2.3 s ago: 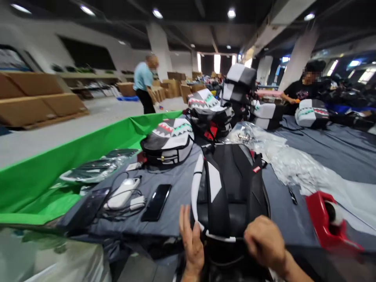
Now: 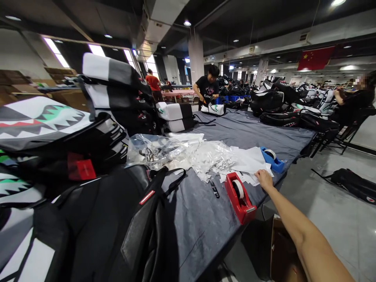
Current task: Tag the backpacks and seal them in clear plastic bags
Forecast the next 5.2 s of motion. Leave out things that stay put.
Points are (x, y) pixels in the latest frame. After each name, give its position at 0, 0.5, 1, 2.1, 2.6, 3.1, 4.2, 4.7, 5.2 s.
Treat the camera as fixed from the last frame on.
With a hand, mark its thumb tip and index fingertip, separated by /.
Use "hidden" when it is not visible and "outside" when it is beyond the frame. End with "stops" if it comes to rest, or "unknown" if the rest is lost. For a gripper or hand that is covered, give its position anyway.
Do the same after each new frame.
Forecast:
translucent white wrapping sheet: (254, 166) (237, 232) outside hidden outside outside outside outside outside
right hand: (256, 173)/(256, 176) (231, 267)/(230, 270) outside unknown

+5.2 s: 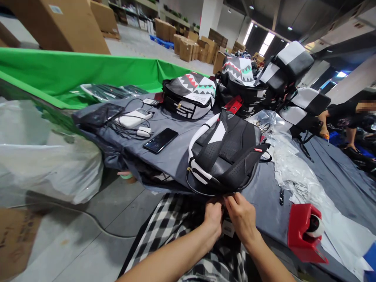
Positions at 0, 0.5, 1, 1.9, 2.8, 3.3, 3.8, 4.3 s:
translucent white wrapping sheet: (230, 205) (261, 238) (262, 237) (262, 233) (250, 235) (244, 230) (238, 225) (241, 237)
piece of clear tape: hidden hidden hidden hidden hidden (321, 257) (320, 268) (241, 206)
left hand: (226, 199)/(224, 199) (230, 200)/(230, 199) (228, 200)/(227, 197) (235, 202)/(233, 199) (237, 201)/(234, 197) (235, 202)/(232, 199) (236, 203)/(232, 198) (241, 203)/(235, 200)
right hand: (230, 198)/(227, 204) (235, 207)/(230, 198) (237, 197)/(235, 196) (236, 198)/(233, 203) (241, 197)/(238, 198) (330, 253)/(319, 257) (326, 263)/(318, 273) (242, 209)/(240, 215)

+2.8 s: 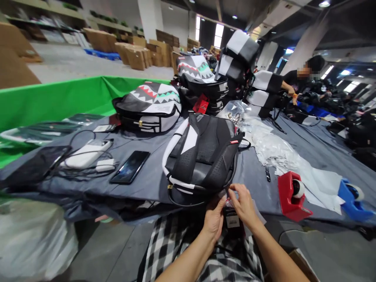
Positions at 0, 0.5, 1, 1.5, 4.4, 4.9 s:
translucent white wrapping sheet: (250, 219) (253, 215) (250, 212) (247, 223) (243, 204) (243, 204)
piece of clear tape: hidden (307, 211) (308, 220) (229, 200) hidden hidden
right hand: (230, 190)/(228, 192) (311, 205)/(306, 211) (310, 214)/(308, 224) (231, 202)/(232, 208) (319, 192)/(317, 199) (312, 195)/(313, 202)

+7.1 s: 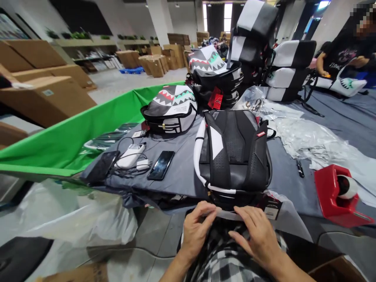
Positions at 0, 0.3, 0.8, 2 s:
translucent white wrapping sheet: (228, 215) (219, 226) (218, 214) (253, 210)
left hand: (215, 212)/(214, 210) (210, 202)/(208, 199) (213, 211)/(215, 211) (215, 210)/(226, 210)
right hand: (238, 228)/(237, 214) (237, 221)/(236, 217) (234, 214)/(232, 211) (265, 197)/(265, 202)

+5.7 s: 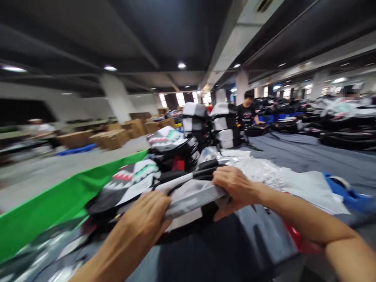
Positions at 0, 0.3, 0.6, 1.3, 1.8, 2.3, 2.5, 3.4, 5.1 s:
black and white backpack: (191, 196) (195, 204) (190, 211) (190, 211) (191, 210) (191, 209) (191, 212) (195, 211) (195, 212)
translucent white wrapping sheet: (193, 197) (200, 211) (192, 235) (201, 264) (202, 263) (204, 261) (200, 260) hidden (204, 250)
left hand: (169, 213)/(174, 210) (174, 229)/(180, 229) (157, 246)/(169, 246) outside/(190, 271) (188, 268)/(192, 263) (192, 273)/(192, 276) (197, 268)/(192, 273) (206, 268)/(204, 265) (196, 255)/(195, 269)
right hand: (206, 217)/(213, 194) (224, 192)/(221, 201) (217, 227)/(213, 231) (217, 244)/(216, 250) (217, 246)/(210, 247) (219, 249)/(213, 253) (214, 255)/(203, 256) unknown

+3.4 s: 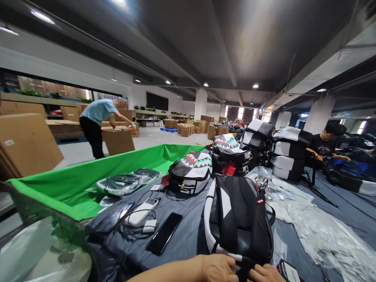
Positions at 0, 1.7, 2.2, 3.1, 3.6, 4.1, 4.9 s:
translucent white wrapping sheet: hidden (236, 268) (234, 268) outside outside outside (224, 268)
left hand: outside (227, 266)/(223, 278) (226, 270)/outside outside outside outside unknown

